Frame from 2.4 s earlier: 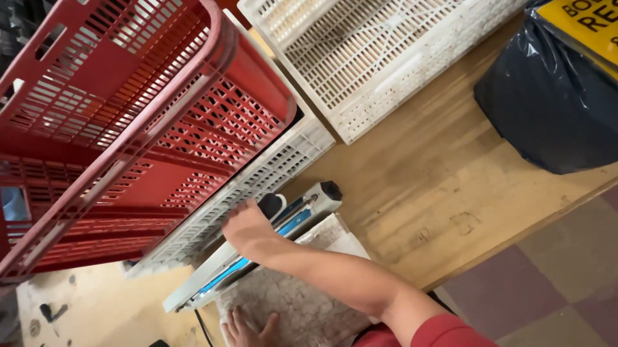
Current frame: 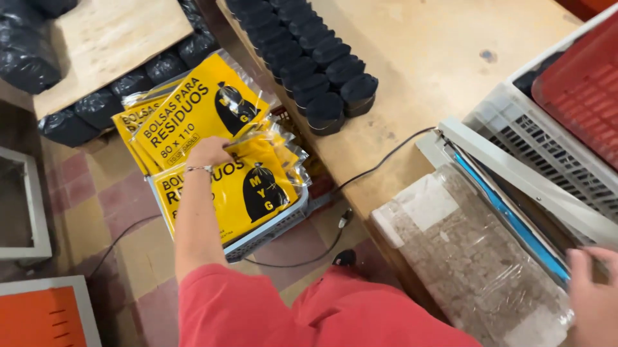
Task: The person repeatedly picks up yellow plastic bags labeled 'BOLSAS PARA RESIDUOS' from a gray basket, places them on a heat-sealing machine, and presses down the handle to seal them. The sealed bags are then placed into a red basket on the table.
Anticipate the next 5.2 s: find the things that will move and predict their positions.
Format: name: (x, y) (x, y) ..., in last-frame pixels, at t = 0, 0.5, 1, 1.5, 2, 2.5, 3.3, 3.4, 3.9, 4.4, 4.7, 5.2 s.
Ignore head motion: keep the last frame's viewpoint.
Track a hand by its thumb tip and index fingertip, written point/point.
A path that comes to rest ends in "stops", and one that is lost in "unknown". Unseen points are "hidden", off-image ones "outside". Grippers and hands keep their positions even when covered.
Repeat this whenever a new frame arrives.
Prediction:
heat sealer lever with black grip: (541, 185) (541, 185) (541, 185) (541, 185) (541, 185) (541, 185) (508, 211) (503, 212) (505, 214) (505, 214) (506, 213) (494, 211)
yellow pack of trash bags: (227, 193) (379, 158) (468, 267) (459, 266) (455, 264) (465, 261) (457, 263) (462, 262) (470, 261) stops
left hand: (232, 160)/(231, 153) (318, 198)/(318, 191) (462, 200)/(455, 201) (463, 192)/(459, 193) (463, 187)/(469, 186) (466, 183)/(476, 175) (469, 182)/(469, 177) (472, 183)/(469, 178) (464, 206)/(447, 203) (473, 211)/(455, 203) (473, 214)/(453, 206) (476, 215)/(456, 206)
right hand: (558, 249)/(561, 249) (412, 261)/(427, 220) (503, 288)/(522, 289) (551, 274)/(549, 279) (552, 269)/(553, 267) (578, 265)/(584, 262) (552, 235)/(557, 230) (550, 236)/(554, 228) (559, 224)/(555, 240) (567, 222)/(557, 235) (571, 221)/(558, 243) (558, 228)/(551, 235)

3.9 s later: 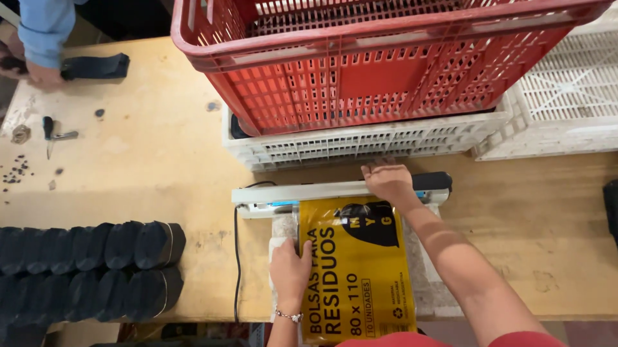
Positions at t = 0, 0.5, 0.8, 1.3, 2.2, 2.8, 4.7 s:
yellow pack of trash bags: (355, 270) (354, 271) (353, 271) (354, 270) (349, 259) (379, 275) hidden
left hand: (308, 241)/(299, 251) (315, 242)/(301, 248) (318, 241)/(303, 250) (319, 241)/(304, 250) (313, 257)/(306, 256) (351, 279)/(346, 277) outside
right hand: (364, 170)/(376, 179) (364, 170)/(373, 177) (364, 170)/(376, 188) (367, 175)/(372, 177) (362, 167)/(365, 167) (437, 242)/(435, 244) (420, 258)/(407, 243)

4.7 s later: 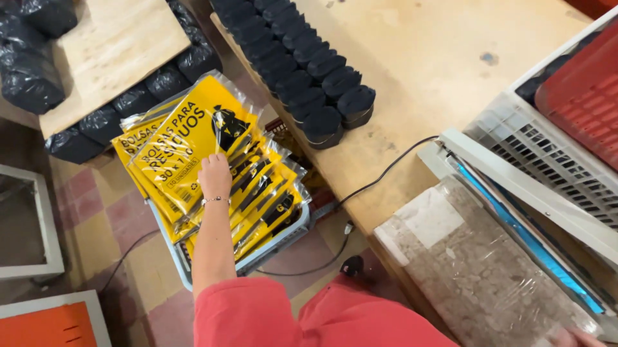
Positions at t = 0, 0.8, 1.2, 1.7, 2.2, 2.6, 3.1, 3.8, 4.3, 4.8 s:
heat sealer lever with black grip: (546, 198) (546, 198) (546, 198) (546, 198) (546, 198) (569, 225) (517, 223) stops
yellow pack of trash bags: (190, 141) (477, 251) (485, 287) (485, 285) (483, 283) (478, 282) (476, 283) (498, 283) (497, 283) (492, 286)
left hand: (222, 166)/(218, 161) (450, 232)/(437, 190) (477, 213)/(467, 210) (482, 195)/(471, 196) (481, 191)/(469, 191) (482, 190)/(470, 191) (481, 190)/(469, 191) (476, 235)/(454, 216) (474, 236)/(454, 218) (473, 242)/(453, 220)
right hand: (538, 334)/(540, 314) (475, 266)/(486, 261) (559, 297)/(565, 297) (574, 292)/(587, 296) (577, 284)/(579, 284) (611, 224)/(616, 229) (577, 222)/(573, 229) (560, 220)/(568, 234) (557, 220)/(566, 234) (563, 219)/(569, 234)

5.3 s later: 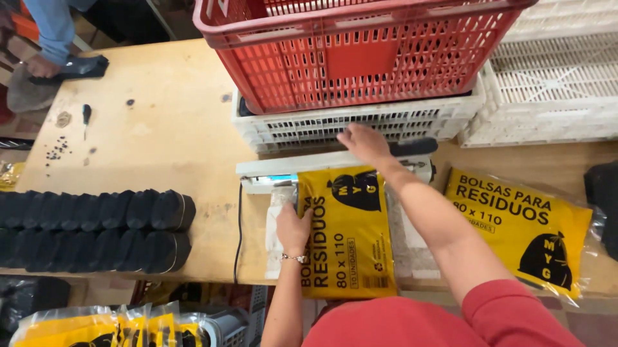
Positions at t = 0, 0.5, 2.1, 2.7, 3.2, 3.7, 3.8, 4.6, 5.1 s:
yellow pack of trash bags: (346, 232) (370, 245) hidden (504, 221) stops
yellow pack of trash bags: (63, 334) hidden outside (221, 289) (339, 235) stops
left hand: (313, 212)/(296, 213) (366, 230)/(360, 220) outside (241, 271)/(228, 265) (305, 195)/(293, 192) (294, 191)/(291, 194) (292, 187)/(292, 191) (291, 181)/(290, 188) (292, 182)/(288, 190)
right hand: (337, 139)/(346, 139) (394, 234)/(390, 211) (412, 222)/(409, 205) (248, 325)/(242, 263) (367, 231)/(373, 213) (379, 182)/(382, 180) (380, 182)/(385, 180) (331, 136)/(339, 136) (337, 151)/(351, 154)

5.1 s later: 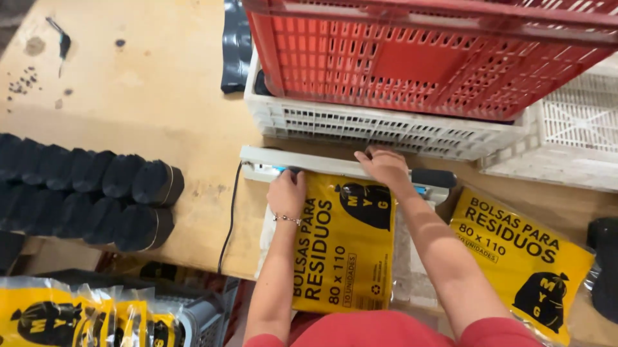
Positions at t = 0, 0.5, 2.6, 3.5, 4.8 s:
heat sealer lever with black grip: (348, 169) (353, 165) (367, 157) stops
yellow pack of trash bags: (344, 243) (340, 238) (349, 247) (513, 259) (514, 250)
yellow pack of trash bags: (41, 321) (41, 321) (183, 256) (337, 246) (345, 240)
left hand: (301, 176)/(295, 183) (277, 241)/(268, 233) (157, 277)/(147, 274) (367, 214)/(360, 202) (293, 171)/(290, 174)
right hand: (356, 153)/(368, 156) (352, 157)/(371, 151) (361, 202)/(374, 189) (530, 287)/(544, 294) (392, 178)/(399, 179)

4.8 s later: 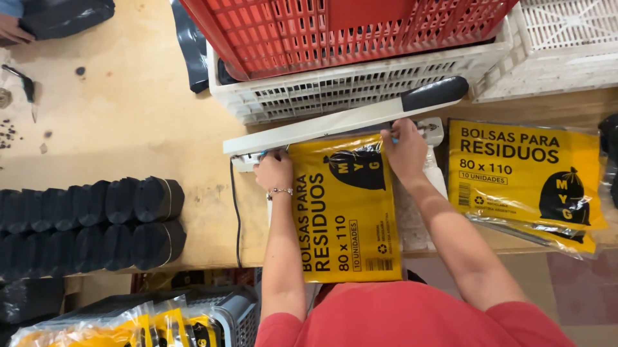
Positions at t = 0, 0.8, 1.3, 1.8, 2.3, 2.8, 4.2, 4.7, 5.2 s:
heat sealer lever with black grip: (348, 120) (328, 138) (339, 134) (337, 140) (336, 137) (337, 135) (358, 125) stops
yellow pack of trash bags: (345, 208) (333, 208) (345, 212) (343, 214) (343, 212) (344, 212) (408, 206) outside hidden
left hand: (282, 154)/(281, 158) (280, 154)/(274, 161) (280, 158)/(274, 161) (303, 183)/(285, 183) (312, 191)/(283, 181) (315, 192)/(282, 180) (366, 206)/(353, 197) (360, 212)/(358, 211) (215, 320)/(208, 322)
right hand: (381, 136)/(388, 134) (353, 113)/(358, 122) (347, 112)/(357, 118) (345, 122)/(354, 121) (342, 121)/(354, 122) (346, 117)/(355, 122) (444, 221)/(446, 208) outside unknown

